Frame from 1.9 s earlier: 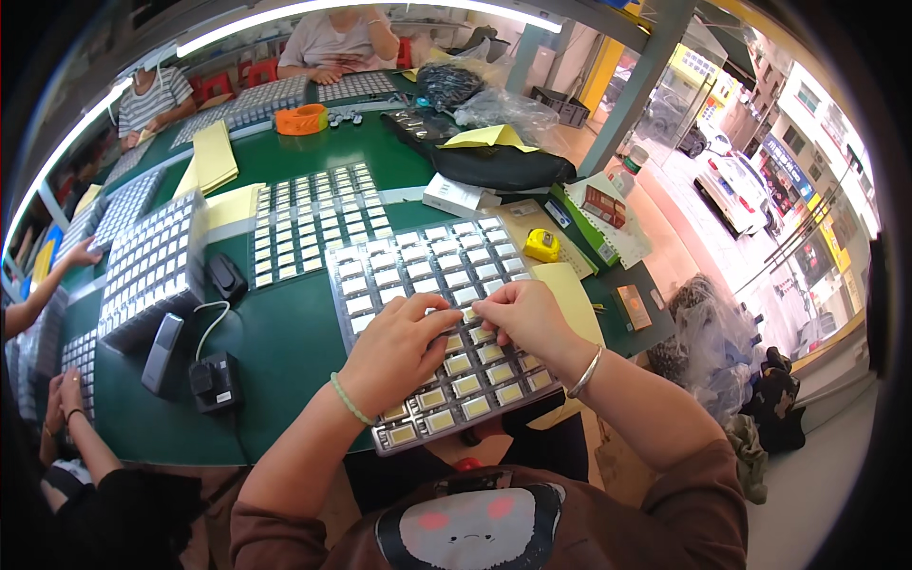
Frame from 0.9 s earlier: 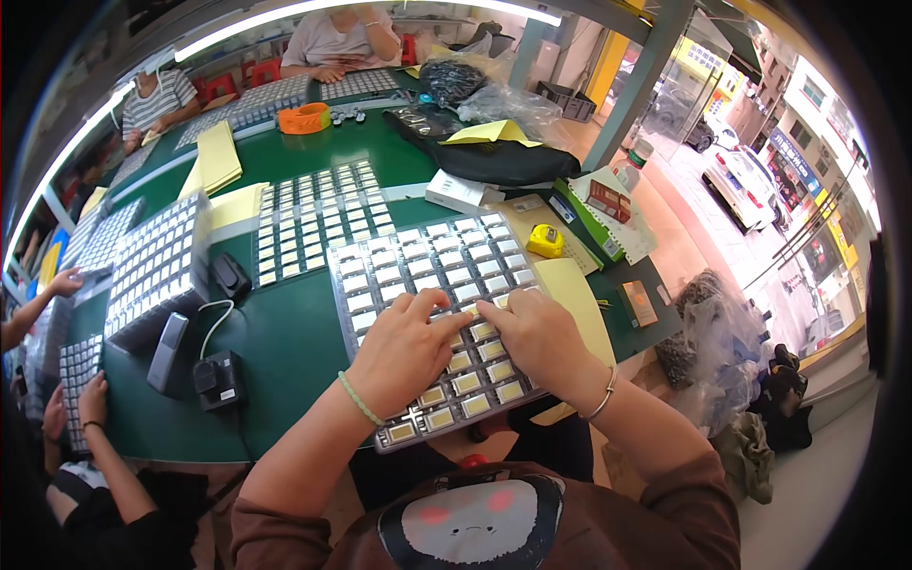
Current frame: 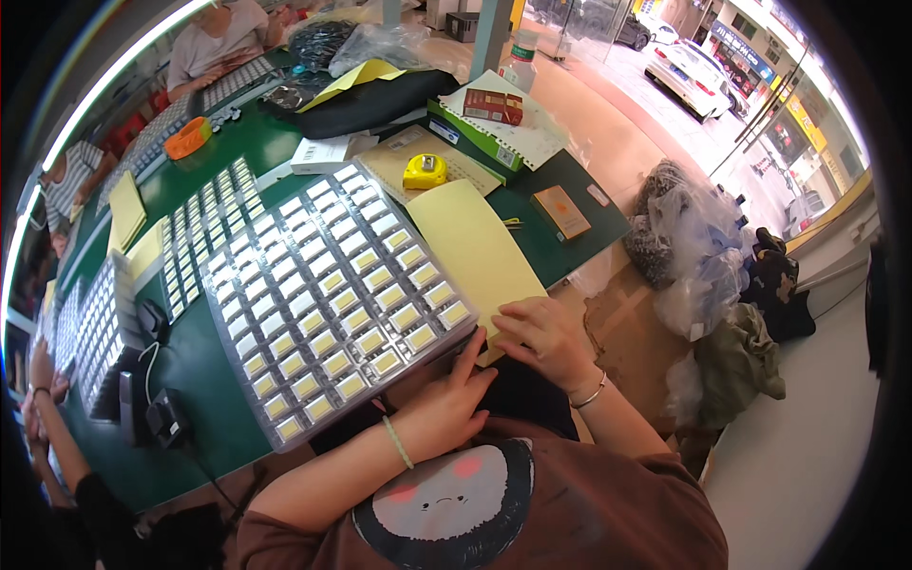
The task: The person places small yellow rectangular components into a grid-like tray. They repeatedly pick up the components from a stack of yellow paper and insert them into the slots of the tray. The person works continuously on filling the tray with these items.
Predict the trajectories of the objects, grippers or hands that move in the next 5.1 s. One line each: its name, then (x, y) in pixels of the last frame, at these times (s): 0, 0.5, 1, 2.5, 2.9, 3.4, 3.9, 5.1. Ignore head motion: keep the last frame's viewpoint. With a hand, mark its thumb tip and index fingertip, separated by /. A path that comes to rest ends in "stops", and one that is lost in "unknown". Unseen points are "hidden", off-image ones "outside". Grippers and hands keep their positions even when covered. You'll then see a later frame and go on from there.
small yellow rectangular sticker: hidden hidden hidden (301, 347) (319, 282) (313, 294) stops
left hand: (482, 412)/(493, 376) (486, 401)/(486, 364) (479, 396)/(488, 350) (300, 365)/(297, 355) (283, 333)/(269, 287) (293, 322)/(293, 299) (294, 322)/(293, 306) (301, 327)/(310, 307)
right hand: (503, 343)/(498, 319) (505, 342)/(503, 331) (505, 339)/(509, 330) (316, 353)/(317, 344) (325, 280)/(336, 280) (320, 286)/(336, 290) stops

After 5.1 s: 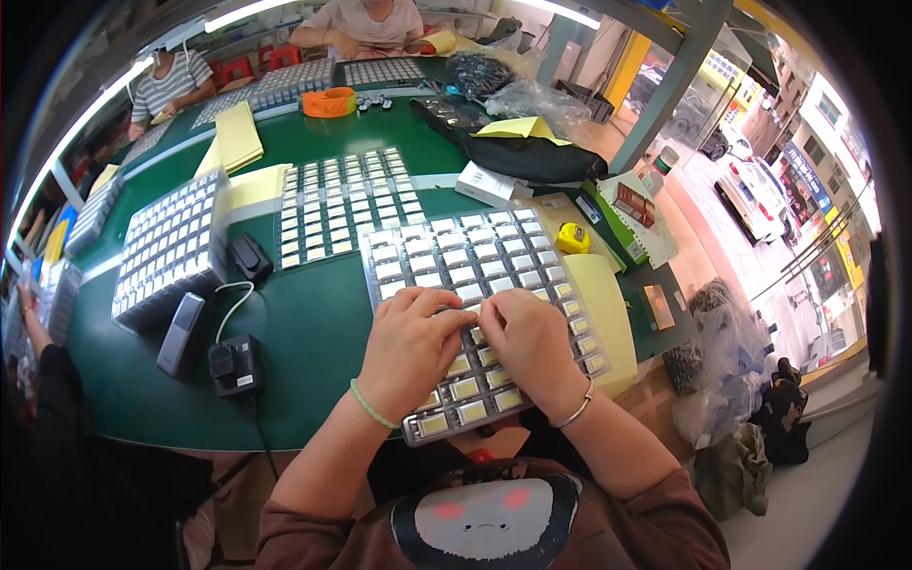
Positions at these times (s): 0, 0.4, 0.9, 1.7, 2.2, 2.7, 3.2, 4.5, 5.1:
small yellow rectangular sticker: hidden hidden hidden hidden hidden hidden (640, 384) (441, 320) (442, 321)
left hand: (455, 332)/(470, 318) (454, 333)/(468, 321) (438, 325)/(451, 309) (578, 438)/(589, 393) (583, 420)/(585, 382) (595, 407)/(588, 371) (592, 462)/(599, 422) (424, 348)/(425, 310) (424, 349)/(434, 317)
right hand: (484, 308)/(493, 315) (503, 335)/(490, 312) (602, 310)/(594, 285) (589, 405)/(592, 390) (590, 403)/(596, 390) (598, 398)/(602, 392) (632, 385)/(635, 378) (477, 320)/(454, 318) (473, 322)/(451, 320)

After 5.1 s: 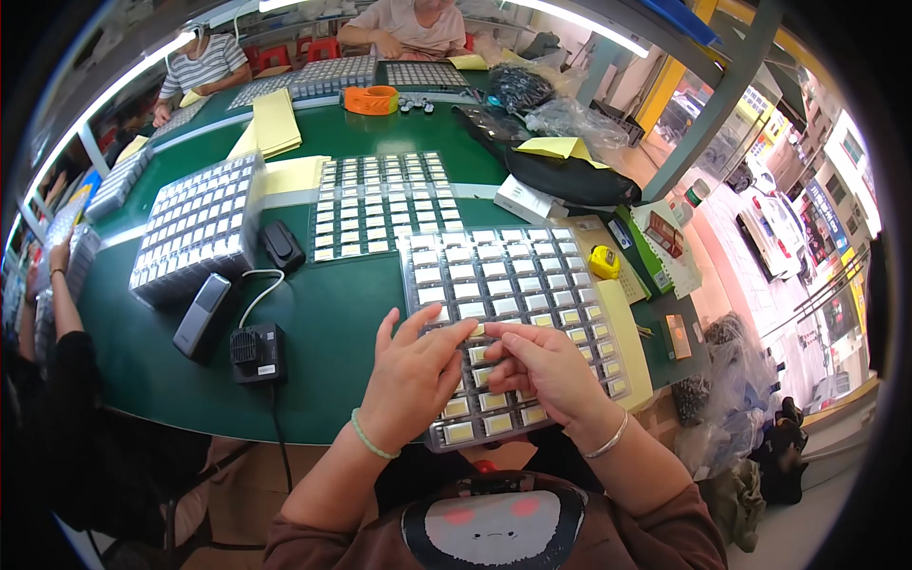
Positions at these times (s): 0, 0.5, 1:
left hand: (456, 356)/(469, 326) (455, 353)/(472, 324) (497, 476)/(528, 441)
right hand: (505, 334)/(482, 330) (506, 360)/(494, 325) (646, 352)/(640, 334)

